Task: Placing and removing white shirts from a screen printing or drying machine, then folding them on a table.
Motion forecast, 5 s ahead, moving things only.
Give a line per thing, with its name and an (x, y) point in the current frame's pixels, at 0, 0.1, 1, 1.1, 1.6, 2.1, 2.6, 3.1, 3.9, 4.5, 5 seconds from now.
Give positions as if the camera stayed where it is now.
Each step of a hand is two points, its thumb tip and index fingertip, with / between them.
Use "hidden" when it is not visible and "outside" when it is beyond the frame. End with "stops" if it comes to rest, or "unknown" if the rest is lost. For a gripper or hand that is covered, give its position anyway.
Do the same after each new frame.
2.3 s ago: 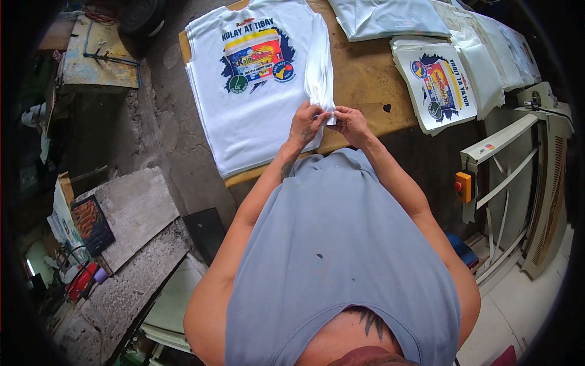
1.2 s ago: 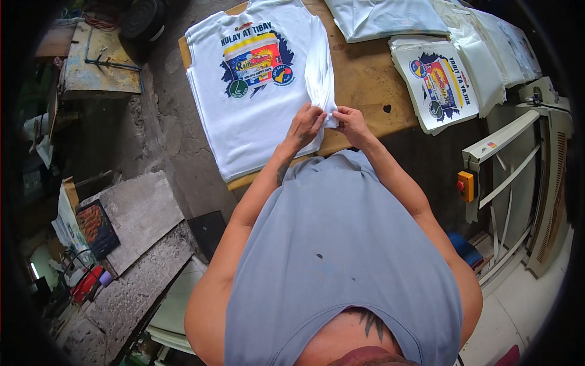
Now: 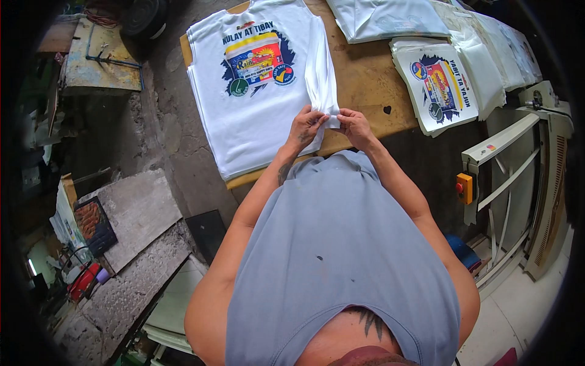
stack of white printed shirts: (261, 86) (261, 86) (260, 86) (259, 87) (259, 87) (260, 87) (260, 86) (260, 87) (269, 89) (266, 91) (248, 90)
left hand: (327, 119)/(322, 118) (324, 117)/(322, 115) (323, 115)/(321, 112) (322, 116)/(320, 112) (317, 113)/(316, 111) (326, 116)/(324, 116) (326, 116)/(322, 114) (317, 113)/(316, 107) (279, 129)/(268, 120) (178, 157)/(167, 154) (46, 78)/(48, 74)
right hand: (338, 115)/(330, 113) (339, 115)/(332, 113) (336, 112)/(329, 114) (335, 114)/(328, 114) (336, 113)/(330, 113) (338, 113)/(331, 113) (337, 113)/(329, 112) (335, 114)/(331, 114) (363, 114)/(358, 118) (377, 72)/(384, 54) unknown

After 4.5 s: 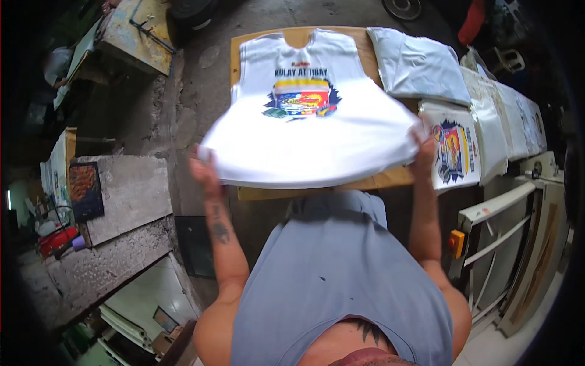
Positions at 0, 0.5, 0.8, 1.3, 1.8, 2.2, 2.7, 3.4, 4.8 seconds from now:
stack of white printed shirts: (305, 117) (303, 113) (307, 9) (309, 132) (306, 114) (308, 105) (303, 111) (303, 111) (309, 107)
left hand: (208, 152)/(196, 144) (119, 4)/(119, 2) unknown
right hand: (413, 130)/(421, 116) (496, 4)/outside unknown

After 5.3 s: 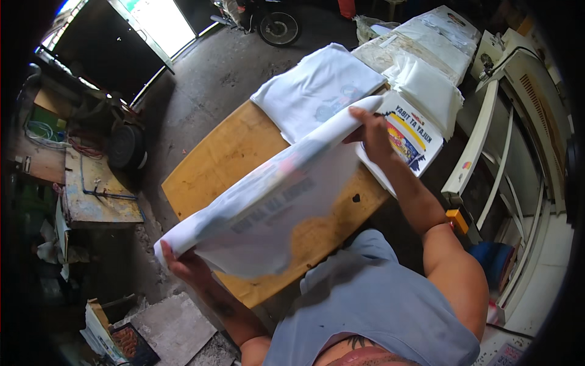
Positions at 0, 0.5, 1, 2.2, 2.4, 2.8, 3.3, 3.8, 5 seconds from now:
stack of white printed shirts: (274, 190) (312, 50) (312, 93) (318, 87) stops
left hand: (164, 248)/(172, 235) (224, 89)/(230, 87) (283, 140)/(286, 143) (303, 296)/(300, 294) (302, 296)/(297, 295) (313, 296)/(311, 293) (358, 320)/(356, 316) (376, 337)/(373, 332) outside
right hand: (355, 108)/(348, 113) (391, 18)/(383, 21) (362, 80)/(367, 85) (388, 271)/(388, 268) (384, 276)/(384, 274) (385, 293)/(384, 289) (384, 346)/(381, 346) (384, 351)/(380, 352) outside

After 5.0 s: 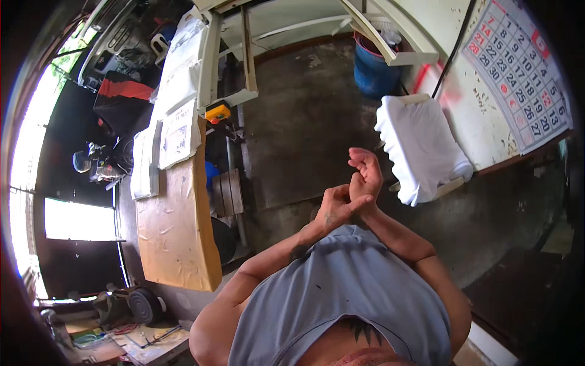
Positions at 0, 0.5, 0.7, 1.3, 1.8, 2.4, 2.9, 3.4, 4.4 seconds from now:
left hand: (368, 202)/(363, 196) (364, 201)/(354, 200) (350, 183)/(341, 190) (264, 141)/(264, 139) (218, 120)/(214, 112) stops
right hand: (361, 172)/(355, 152) (346, 177)/(337, 170) (335, 162)/(325, 157) (362, 182)/(361, 182) (329, 149)/(328, 150) (321, 143)/(320, 142) (316, 148)/(316, 147) stops

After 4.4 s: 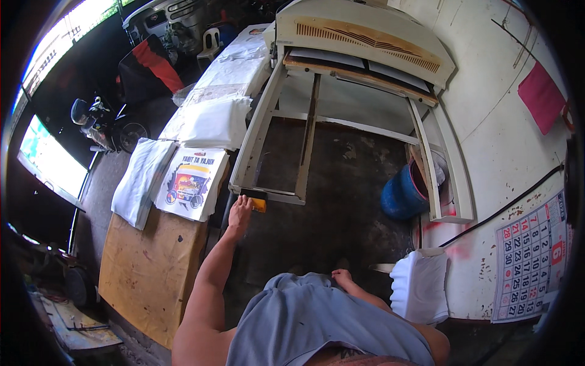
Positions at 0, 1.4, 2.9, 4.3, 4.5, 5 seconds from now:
white transfer paper sheet: hidden (405, 102) (423, 119) (217, 95) (210, 104) (208, 118)
white transfer paper sheet: hidden (329, 87) (329, 87) (225, 106) (216, 112) (210, 121)
left hand: (251, 207)/(250, 199) (251, 208)/(250, 200) (393, 125)/(389, 124) (196, 122)/(195, 120) (190, 128)/(188, 126) (186, 132)/(185, 130)
right hand: (333, 275)/(333, 273) (335, 276)/(333, 274) (408, 278)/(408, 279) (353, 288)/(359, 283) (362, 277)/(368, 272) (357, 273)/(362, 268)

